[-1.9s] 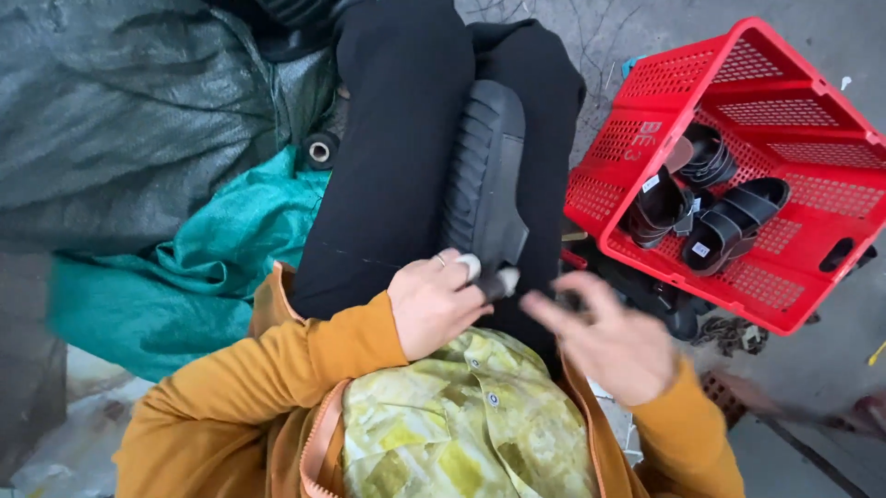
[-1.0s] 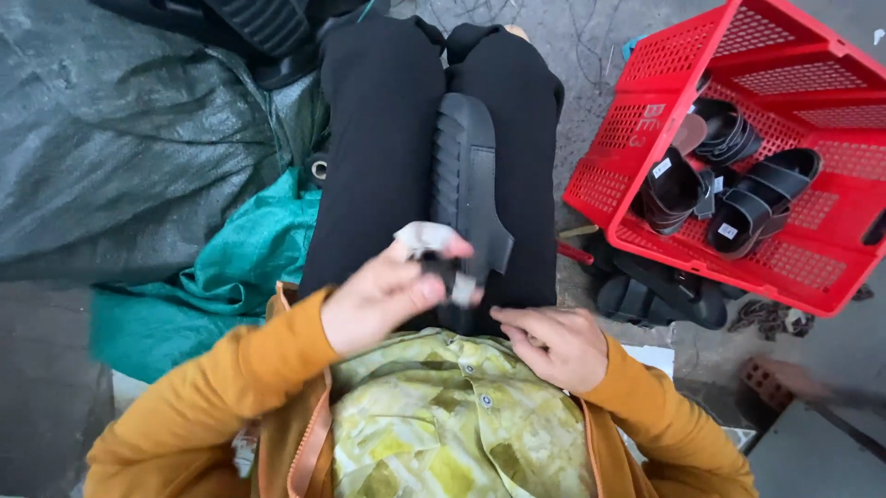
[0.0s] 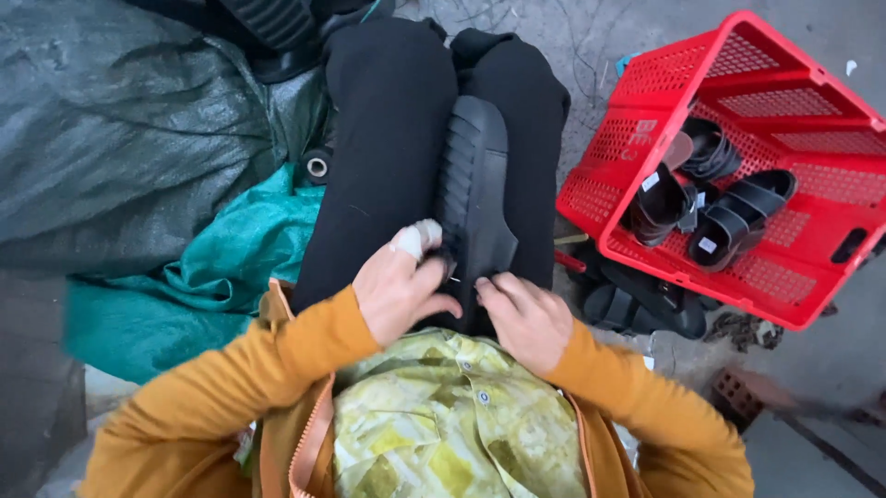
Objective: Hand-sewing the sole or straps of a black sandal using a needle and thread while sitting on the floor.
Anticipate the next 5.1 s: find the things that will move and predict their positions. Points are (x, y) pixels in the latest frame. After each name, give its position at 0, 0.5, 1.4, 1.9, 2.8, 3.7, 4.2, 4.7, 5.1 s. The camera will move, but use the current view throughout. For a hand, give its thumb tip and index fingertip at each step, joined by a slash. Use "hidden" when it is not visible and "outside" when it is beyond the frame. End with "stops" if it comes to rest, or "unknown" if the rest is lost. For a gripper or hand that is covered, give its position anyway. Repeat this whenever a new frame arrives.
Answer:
sewing awl needle: (485, 286) (507, 292) (540, 302) (531, 299) (515, 292) (487, 286) (491, 283) (509, 282) (506, 287)
black sewing thread: hidden hidden hidden (350, 260) (368, 194) (341, 259) (350, 257) (358, 255) (364, 253)
left hand: (467, 315)/(445, 266) (469, 319)/(442, 280) (476, 307)/(459, 306) (460, 306)/(452, 296) (446, 265)/(451, 216) (447, 340)/(448, 330) (467, 311)/(430, 269) (453, 298)/(440, 260) (470, 316)/(465, 312)
right hand: (482, 298)/(477, 283) (497, 303)/(476, 282) (553, 319)/(519, 297) (776, 271)/(786, 242) (517, 300)/(480, 274) (490, 300)/(485, 275) (493, 294)/(460, 273) (500, 300)/(483, 283) (515, 303)/(501, 286)

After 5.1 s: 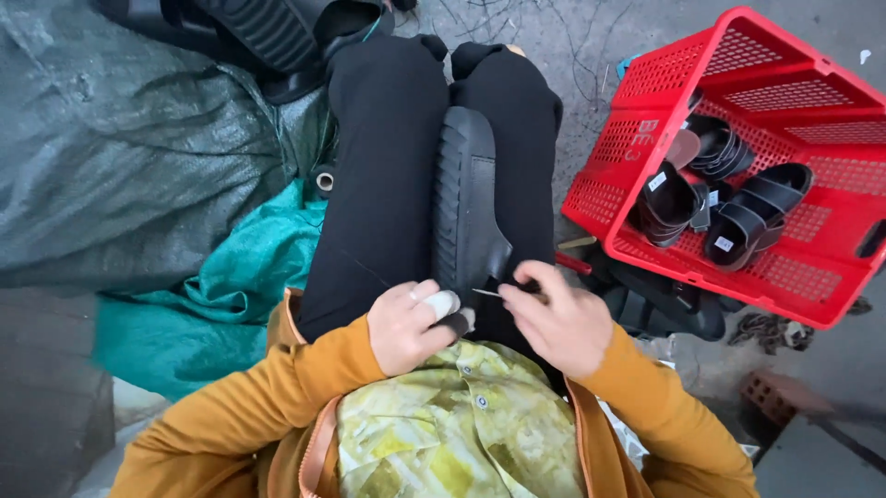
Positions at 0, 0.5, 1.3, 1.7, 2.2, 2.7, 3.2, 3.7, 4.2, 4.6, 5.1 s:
sewing awl needle: (507, 295) (549, 279) (518, 282) (476, 279) (546, 297) (542, 309) (538, 321) (523, 283) (477, 277) (473, 279) (500, 282)
black sewing thread: (365, 266) (365, 242) (363, 199) hidden hidden hidden hidden hidden hidden hidden (358, 258)
left hand: (469, 325)/(465, 321) (452, 297)/(438, 292) (470, 296)/(438, 257) (462, 307)/(433, 273) (469, 297)/(435, 300) (471, 319)/(461, 314) (455, 234)/(469, 245) (452, 255)/(452, 208) (467, 302)/(446, 250) (445, 283)/(436, 274) (463, 311)/(458, 308)
right hand: (516, 310)/(502, 294) (560, 299)/(558, 265) (522, 287)/(480, 264) (474, 291)/(473, 271) (541, 310)/(507, 292) (672, 302)/(655, 275) (514, 312)/(502, 286) (524, 289)/(483, 264) (483, 287)/(472, 271) (478, 294)/(467, 271) (512, 299)/(501, 290)

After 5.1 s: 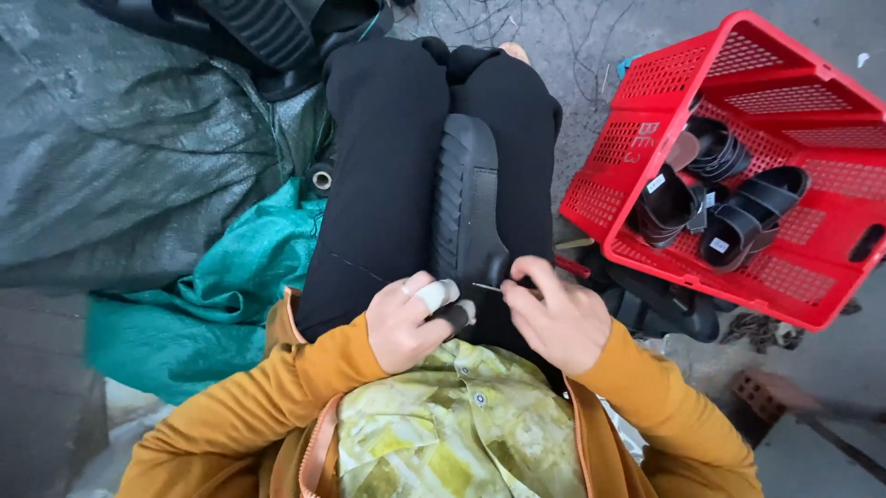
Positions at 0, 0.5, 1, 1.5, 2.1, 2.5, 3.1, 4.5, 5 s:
sewing awl needle: (504, 289) (543, 318) (507, 291) (549, 280) (540, 288) (523, 277) (482, 276) hidden (527, 328)
black sewing thread: (360, 266) (354, 268) (362, 264) (388, 249) (421, 230) (373, 213) hidden (358, 270) (390, 260)
left hand: (466, 322)/(461, 317) (466, 325)/(452, 323) (478, 323)/(456, 323) (448, 298)/(433, 295) (390, 134)/(363, 115) (481, 304)/(457, 222) (477, 316)/(458, 235) (463, 319)/(467, 310) (448, 260)/(461, 281)
right hand: (516, 307)/(504, 297) (571, 325)/(563, 318) (514, 300)/(509, 295) (571, 299)/(576, 241) (530, 301)/(505, 273) (522, 284)/(485, 263) (504, 293)/(479, 269) (688, 282)/(676, 276) (527, 314)/(508, 286)

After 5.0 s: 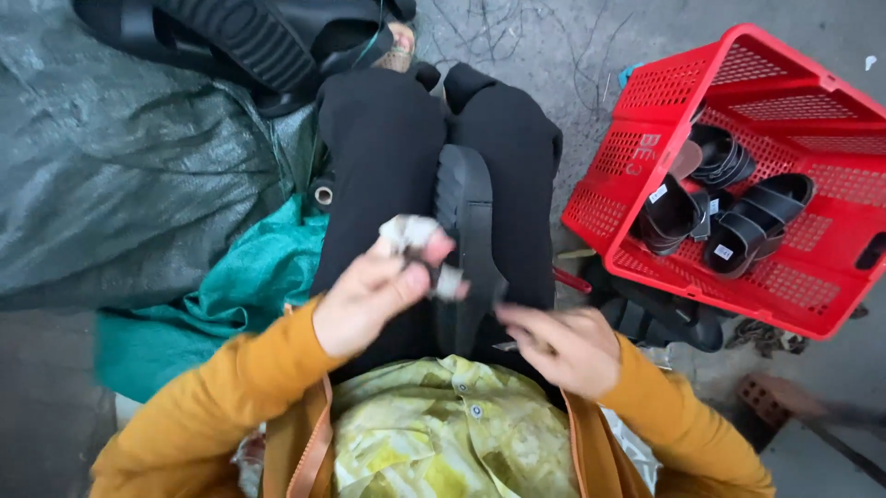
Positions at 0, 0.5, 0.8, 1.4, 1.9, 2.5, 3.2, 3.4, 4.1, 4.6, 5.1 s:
sewing awl needle: (518, 344) (519, 303) (516, 291) (476, 296) (481, 294) (493, 290) (505, 289) (505, 287) (481, 293) (514, 299) (468, 288)
black sewing thread: (381, 280) (415, 269) (358, 230) hidden hidden hidden hidden hidden hidden (422, 283) hidden
left hand: (436, 280)/(450, 300) (381, 161)/(361, 129) (463, 308)/(446, 242) (460, 323)/(436, 274) (457, 331)/(434, 261) (446, 313)/(438, 285) (451, 304)/(449, 255) (463, 306)/(444, 255) (446, 298)/(440, 269) (389, 281)/(400, 257) (464, 311)/(436, 265)
right hand: (518, 330)/(498, 303) (517, 311)/(482, 285) (515, 294)/(473, 272) (476, 311)/(471, 284) (485, 306)/(451, 288) (490, 309)/(468, 285) (517, 298)/(481, 273) (516, 297)/(479, 271) (484, 308)/(478, 283) (526, 306)/(484, 284) (480, 295)/(465, 277)

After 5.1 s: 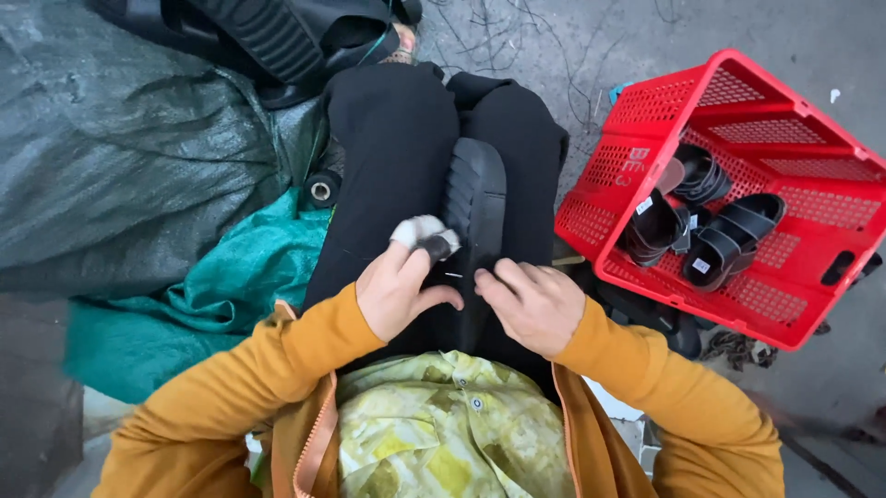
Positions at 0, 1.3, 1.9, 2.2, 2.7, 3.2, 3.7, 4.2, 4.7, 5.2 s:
sewing awl needle: (478, 278) (826, 216) (535, 331) (530, 283) (503, 275) (495, 283) (524, 306) (517, 309) (510, 313) (531, 271)
black sewing thread: hidden (377, 265) hidden hidden hidden hidden (370, 254) (375, 238) (379, 222) (384, 206)
left hand: (473, 300)/(448, 252) (464, 305)/(468, 302) (473, 234)/(480, 246) (407, 141)/(387, 117) (469, 294)/(456, 224) (456, 301)/(465, 292) (486, 296)/(481, 293) (464, 293)/(450, 269) (478, 138)/(480, 203) (472, 271)/(471, 209)
right hand: (490, 286)/(476, 267) (774, 252)/(776, 240) (520, 313)/(502, 304) (533, 289)/(495, 262) (508, 277)/(483, 259) (494, 297)/(494, 266) (542, 314)/(511, 297) (657, 257)/(649, 223) (515, 300)/(497, 292) (534, 275)/(497, 251)

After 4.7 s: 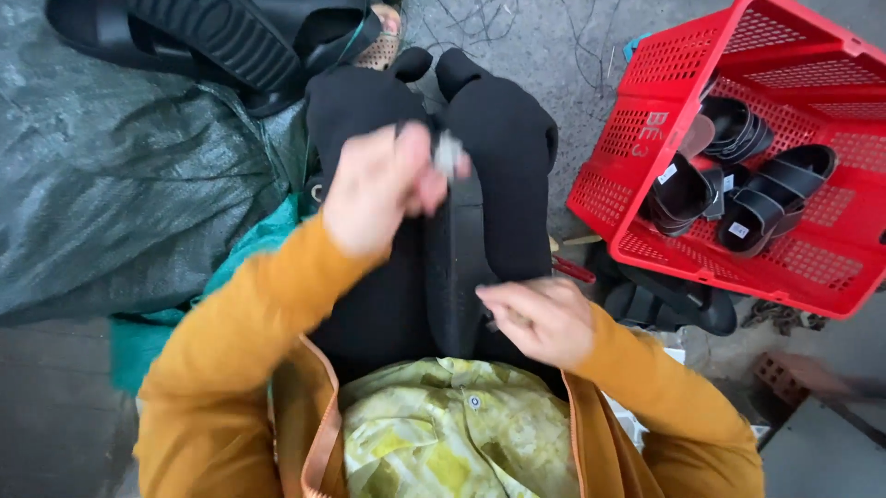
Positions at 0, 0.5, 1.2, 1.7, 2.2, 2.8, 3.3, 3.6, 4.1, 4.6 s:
black sandal with ridged sole: (457, 253) (457, 248) (457, 244) (444, 241) (454, 242) (451, 240) (457, 244) (455, 243) (453, 252) (449, 244)
sewing awl needle: (498, 321) (514, 277) (478, 283) (552, 264) (510, 282) (454, 305) (570, 285) (499, 316) (512, 280) (471, 263)
black sewing thread: (347, 247) (347, 231) (338, 264) (332, 283) (343, 269) (344, 263) (363, 258) (374, 255) (394, 250) (338, 214)
left hand: (423, 154)/(440, 219) (451, 284)/(437, 223) (435, 327)/(443, 319) (473, 296)/(443, 292) (455, 315)/(449, 312) (455, 308)/(444, 314) (440, 285)/(413, 268) (431, 259)/(462, 263) (343, 138)/(330, 116) (455, 295)/(434, 224)
right hand: (503, 306)/(482, 300) (517, 281)/(475, 260) (483, 292)/(476, 265) (549, 295)/(504, 273) (722, 251)/(695, 244) (466, 292)/(449, 291) (559, 272)/(559, 220) (504, 294)/(485, 282) (508, 286)/(480, 266) (480, 273)/(460, 256)

